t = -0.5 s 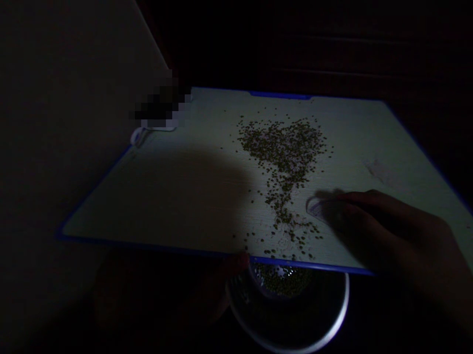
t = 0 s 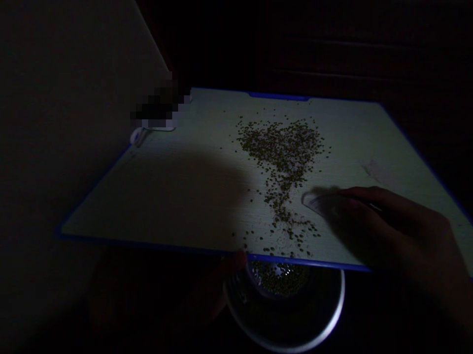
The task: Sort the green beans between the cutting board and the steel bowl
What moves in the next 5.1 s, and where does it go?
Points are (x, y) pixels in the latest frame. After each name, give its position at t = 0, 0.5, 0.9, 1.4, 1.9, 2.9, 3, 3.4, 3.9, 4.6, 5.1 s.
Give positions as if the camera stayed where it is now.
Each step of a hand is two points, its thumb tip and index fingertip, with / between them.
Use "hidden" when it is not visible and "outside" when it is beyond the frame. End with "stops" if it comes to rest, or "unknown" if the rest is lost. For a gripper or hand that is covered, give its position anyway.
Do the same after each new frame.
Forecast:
steel bowl: (284, 292) (280, 312) (276, 334) (280, 329) (277, 325) (276, 327) (279, 324) (270, 315) (268, 331) (274, 326) (269, 321)
small clear plastic scraper: (320, 204) hidden hidden hidden hidden hidden hidden (431, 197) hidden hidden (415, 224)
right hand: (341, 204)/(337, 199) (355, 303)/(324, 293) (274, 300)/(260, 299) (277, 300)/(264, 299) (270, 309)/(268, 294) (327, 300)/(322, 294) (357, 246)/(354, 244) (391, 166)/(394, 170) (267, 306)/(250, 312) (248, 318)/(252, 304) (344, 187)/(350, 192)

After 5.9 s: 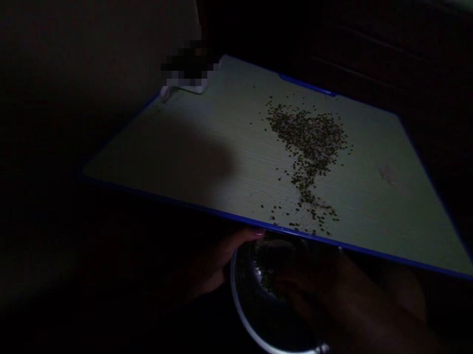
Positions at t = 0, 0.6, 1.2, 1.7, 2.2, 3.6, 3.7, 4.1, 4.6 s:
small clear plastic scraper: hidden hidden hidden (438, 215) hidden hidden (438, 226) hidden hidden
right hand: (294, 277)/(275, 285) (261, 275)/(259, 266) (273, 271)/(268, 265) (406, 171)/(409, 177) (306, 285)/(284, 283) unknown

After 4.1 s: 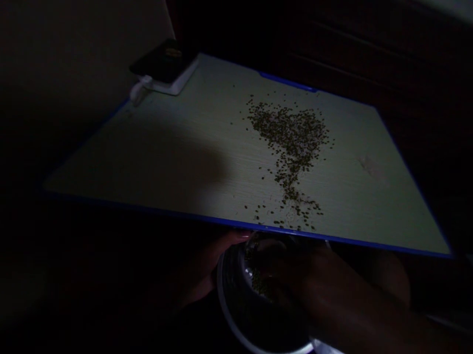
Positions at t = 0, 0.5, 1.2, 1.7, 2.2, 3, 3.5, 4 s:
right hand: (280, 283)/(265, 283) (268, 274)/(250, 273) (264, 284)/(259, 277) (395, 167)/(391, 171) unknown

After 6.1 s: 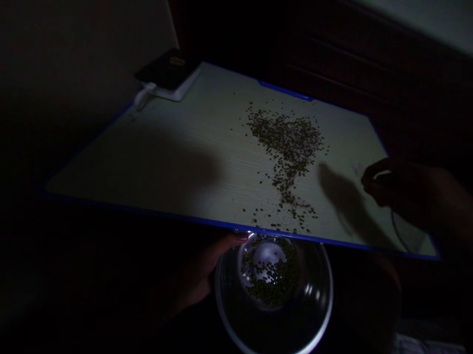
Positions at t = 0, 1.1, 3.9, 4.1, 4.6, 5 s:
right hand: (357, 189)/(361, 190) (300, 282)/(271, 281) (298, 286)/(272, 284) (298, 275)/(279, 279) (287, 278)/(269, 273) (306, 286)/(295, 285)

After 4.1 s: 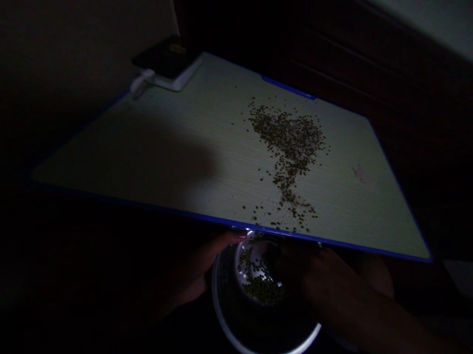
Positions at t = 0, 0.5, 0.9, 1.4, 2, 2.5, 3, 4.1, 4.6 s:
left hand: (247, 234)/(249, 240) (248, 232)/(249, 234) (250, 232)/(251, 240) (256, 236)/(251, 242) (254, 232)/(255, 235) (259, 224)/(253, 238) (261, 209)/(266, 217) (264, 244)/(260, 249) (265, 245)/(260, 248)
right hand: (295, 273)/(275, 277) (283, 275)/(265, 270) (303, 284)/(292, 283) (305, 271)/(284, 275) (305, 281)/(283, 275) (373, 181)/(377, 176) (391, 181)/(379, 177) (251, 265)/(253, 249) (259, 271)/(262, 255)

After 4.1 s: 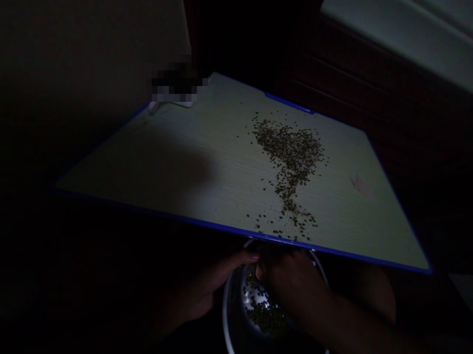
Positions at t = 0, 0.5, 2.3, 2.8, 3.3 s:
steel bowl: (276, 305) (276, 307) hidden (271, 286) hidden
right hand: (252, 274)/(254, 258) (260, 281)/(263, 264) (377, 190)/(370, 183) (375, 221)/(372, 213) (370, 238)/(372, 229)

